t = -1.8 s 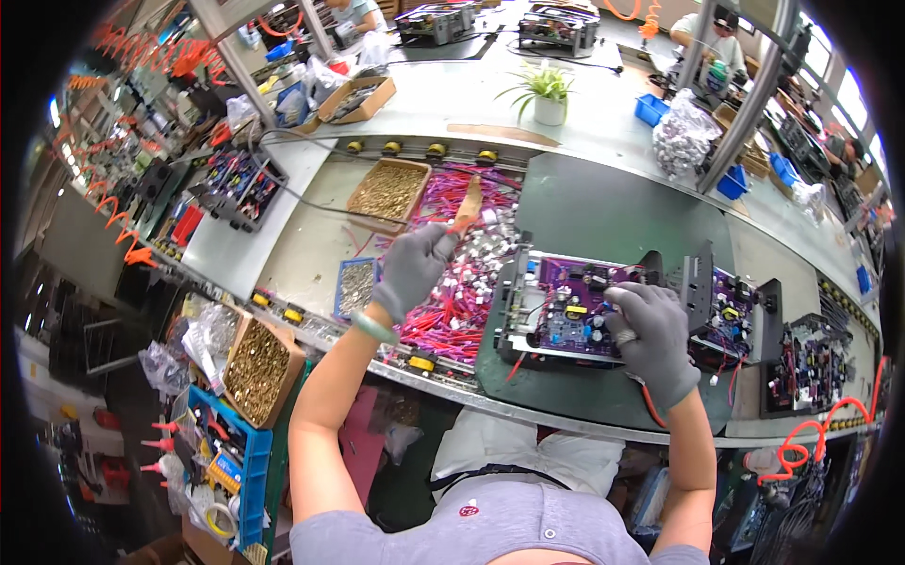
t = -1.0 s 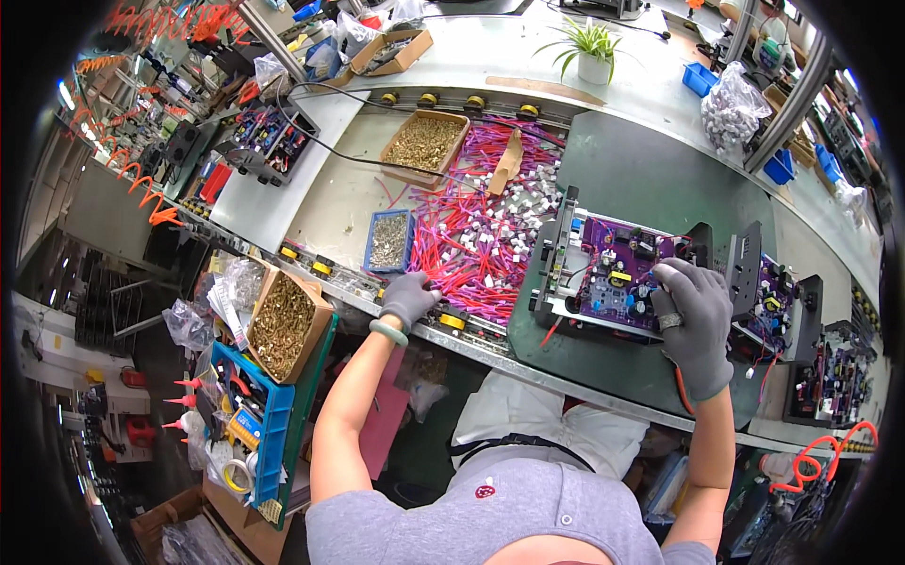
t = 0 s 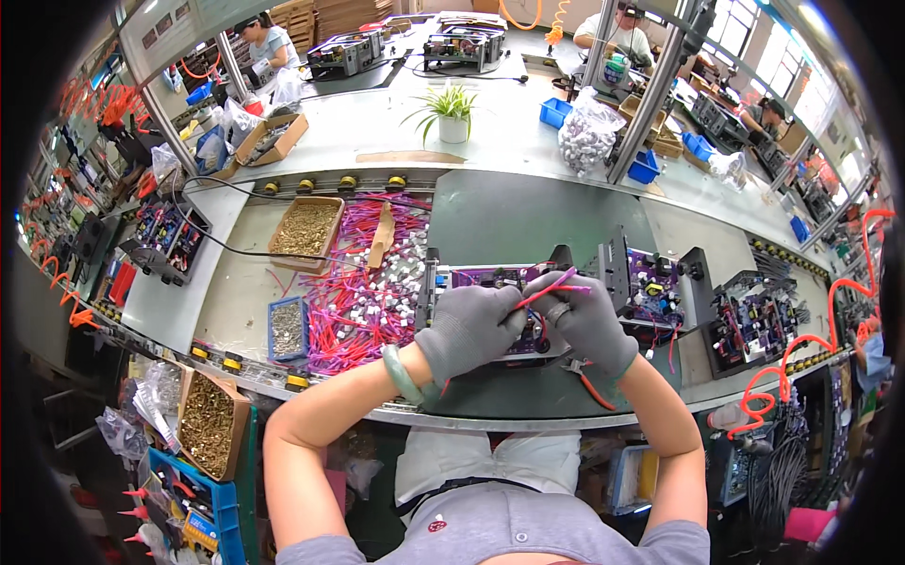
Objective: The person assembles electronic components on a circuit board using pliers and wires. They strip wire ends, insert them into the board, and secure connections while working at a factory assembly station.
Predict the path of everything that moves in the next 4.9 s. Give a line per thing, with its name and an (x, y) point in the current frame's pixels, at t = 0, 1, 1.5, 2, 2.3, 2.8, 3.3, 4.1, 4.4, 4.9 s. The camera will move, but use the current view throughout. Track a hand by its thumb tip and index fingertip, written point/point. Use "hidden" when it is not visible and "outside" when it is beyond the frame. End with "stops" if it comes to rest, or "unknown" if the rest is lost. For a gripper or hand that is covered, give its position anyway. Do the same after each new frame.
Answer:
red wires with pink sleeves: (544, 290) (534, 291) (536, 296) (529, 292) (525, 285) (517, 276) (520, 282) (541, 268) (556, 268) (553, 272)
left hand: (517, 309)/(505, 308) (515, 297)/(508, 291) (515, 305)/(510, 296) (507, 310)/(500, 303) (514, 297)/(504, 291) (510, 298)/(504, 289) (511, 302)/(511, 293) (558, 287)/(549, 283) (541, 280)/(531, 276) (544, 284)/(537, 285)
right hand: (532, 300)/(529, 296) (533, 307)/(533, 299) (539, 314)/(542, 307) (538, 318)/(530, 311) (534, 303)/(533, 296) (534, 289)/(531, 282) (535, 290)/(535, 286) (575, 282)/(573, 267) (565, 275)/(566, 262) (574, 283)/(570, 257)

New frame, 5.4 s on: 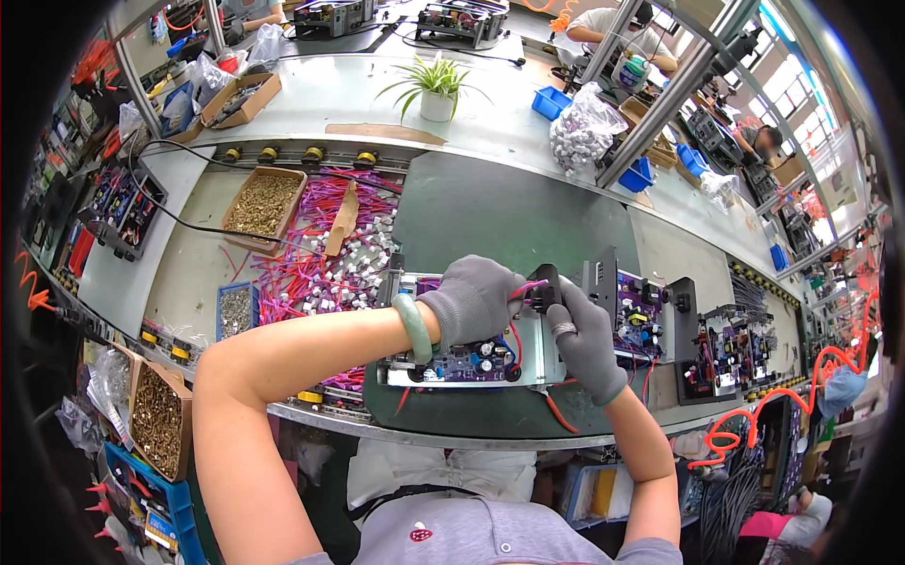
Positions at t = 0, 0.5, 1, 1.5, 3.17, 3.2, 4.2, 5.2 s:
red wires with pink sleeves: (522, 291) (525, 289) (513, 281) (510, 288) hidden hidden (326, 281) (326, 281)
metal chassis with purple circuit board: (468, 333) (468, 330) (458, 326) (455, 328) (303, 303) stops
metal chassis with purple circuit board: (636, 315) (636, 315) (636, 315) (636, 315) (623, 311) (621, 309) (508, 301) (517, 300)
dark green work pallet: (509, 285) (509, 285) (509, 285) (509, 285) (527, 292) (526, 292) (426, 283) (441, 290)
left hand: (515, 301)/(512, 300) (518, 294)/(516, 276) (506, 283)/(493, 281) (502, 292)/(488, 293) (602, 335)/(564, 286) (598, 339)/(559, 287) (450, 352)/(432, 286) (458, 354)/(436, 280)
right hand: (555, 306)/(551, 273) (541, 317)/(552, 276) (534, 316)/(546, 277) (531, 316)/(544, 278) (658, 308)/(677, 307) (654, 308)/(674, 306) (557, 248)/(542, 221) (567, 266)/(560, 265)

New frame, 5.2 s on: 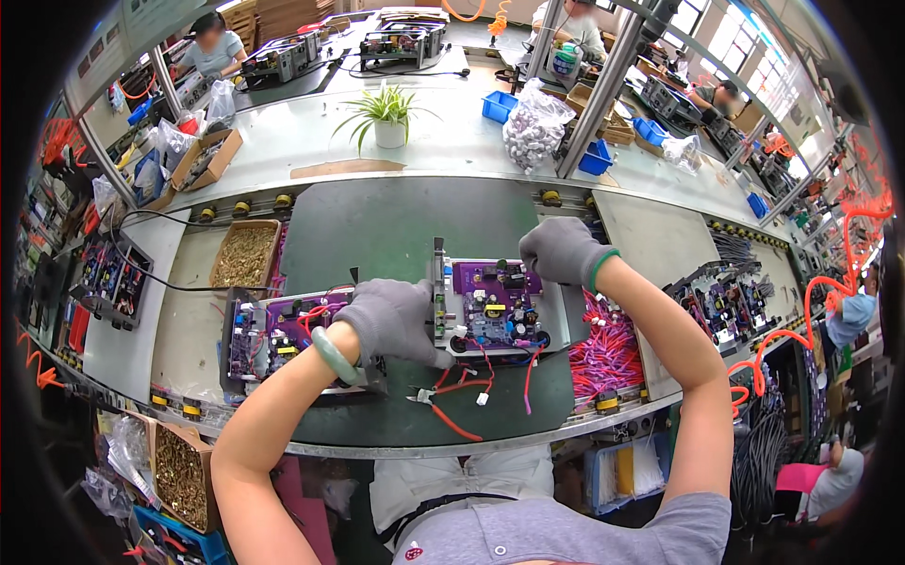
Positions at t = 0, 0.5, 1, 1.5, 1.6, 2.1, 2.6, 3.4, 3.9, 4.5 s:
left hand: (447, 364)/(415, 299) (445, 364)/(412, 303) (440, 365)/(411, 303) (517, 312)/(517, 307) (517, 302)/(516, 298) (530, 307)/(527, 304) (500, 387)/(497, 372) (516, 404)/(528, 390) (527, 359)/(530, 352) (548, 392)/(549, 357)
right hand: (539, 262)/(532, 263) (541, 265)/(534, 265) (530, 270)/(526, 264) (529, 316)/(538, 306) (526, 310)/(537, 304) (540, 297)/(541, 299) (540, 307)/(537, 307) (539, 311)/(536, 306) (543, 369)/(538, 354) (544, 294)/(544, 298)

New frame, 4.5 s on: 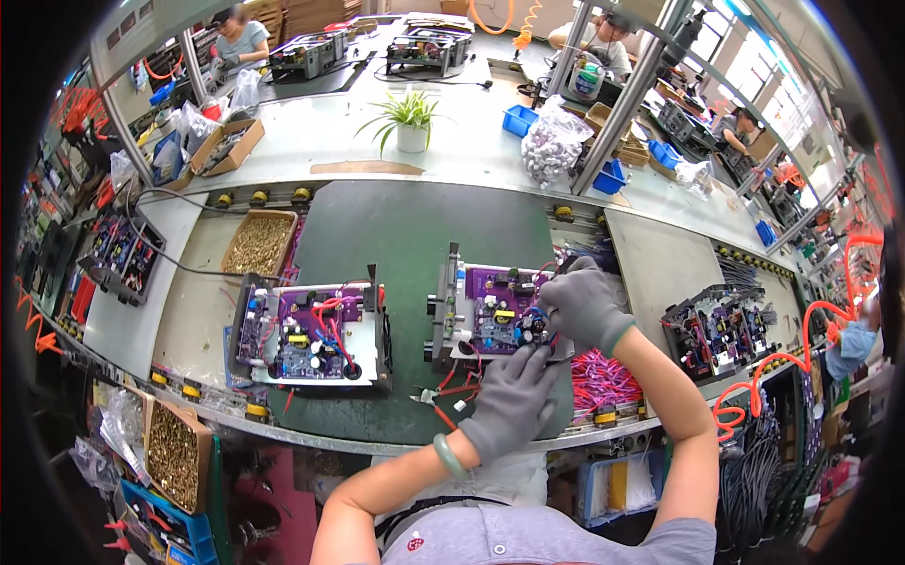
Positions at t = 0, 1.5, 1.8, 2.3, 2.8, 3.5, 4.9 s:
left hand: (549, 400)/(553, 366) (543, 406)/(553, 374) (530, 417)/(538, 394) (494, 397)/(473, 376) (485, 402)/(477, 398) (473, 252)/(453, 255) (455, 277)/(456, 263)
right hand: (551, 305)/(551, 308) (554, 313)/(555, 311) (539, 301)/(542, 298) (476, 330)/(479, 321) (479, 335)/(478, 326) (470, 342)/(467, 326) (459, 290)/(456, 279)

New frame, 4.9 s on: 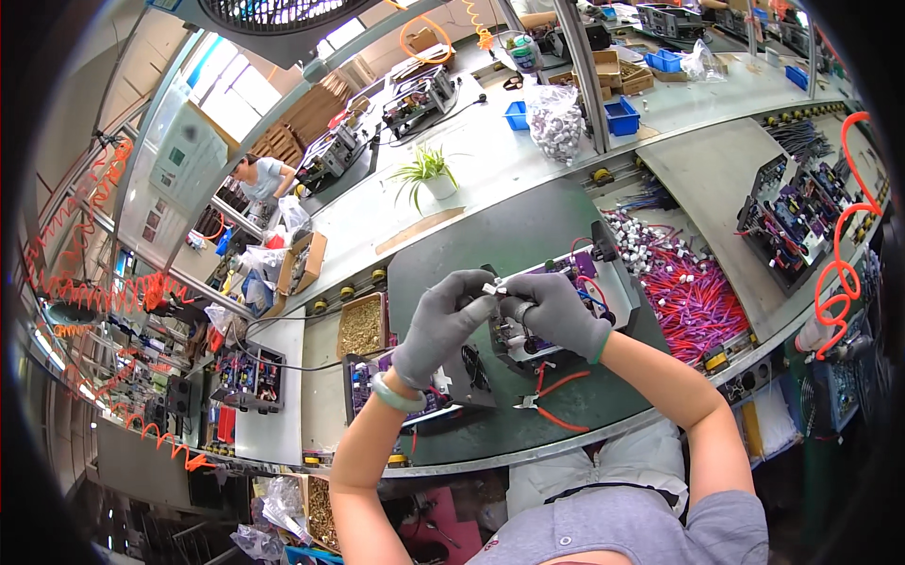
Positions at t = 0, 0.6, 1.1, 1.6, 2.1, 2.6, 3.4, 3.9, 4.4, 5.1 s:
left hand: (486, 297)/(487, 284) (491, 294)/(488, 283) (493, 308)/(493, 313) (492, 306)/(489, 317) (491, 309)/(491, 318) (488, 309)/(489, 313) (494, 298)/(486, 283) (494, 305)/(481, 290) (504, 336)/(486, 337) (507, 336)/(489, 338)
right hand: (503, 304)/(499, 295) (520, 293)/(513, 285) (524, 309)/(521, 301) (523, 311)/(523, 306) (525, 309)/(527, 305) (513, 315)/(520, 309) (516, 299)/(512, 298) (514, 307)/(516, 312) (522, 308)/(519, 312) (519, 316)/(523, 316)

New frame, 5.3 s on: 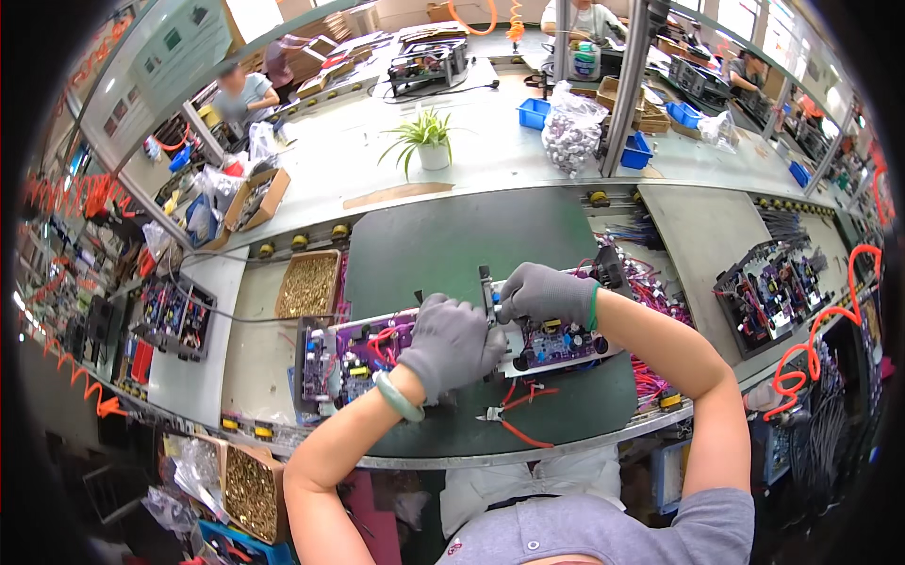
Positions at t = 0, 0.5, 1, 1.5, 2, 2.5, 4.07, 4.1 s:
metal chassis with purple circuit board: (368, 362) (388, 349) (417, 338) (491, 334) (502, 342) (445, 353) (420, 365) (420, 365)
metal chassis with purple circuit board: (550, 319) (570, 301) (577, 294) (650, 278) (648, 298) (609, 303) (593, 313) (593, 312)
dark green work pallet: (474, 318) (470, 339) (483, 333) (515, 313) (511, 319) (513, 319) (534, 309) (534, 309)
left hand: (492, 334)/(470, 334) (306, 339)/(312, 335) (351, 374)/(362, 365) (376, 364)/(384, 366) (394, 351)/(378, 348) (370, 358)/(366, 359) (572, 290)/(566, 288) (571, 290)/(565, 288)
right hand: (501, 314)/(504, 315) (606, 236)/(596, 222) (623, 227)/(611, 220) (672, 226)/(669, 234) (670, 236)/(667, 247) (648, 239)/(644, 248) (636, 247)/(629, 242) (636, 247)/(629, 242)

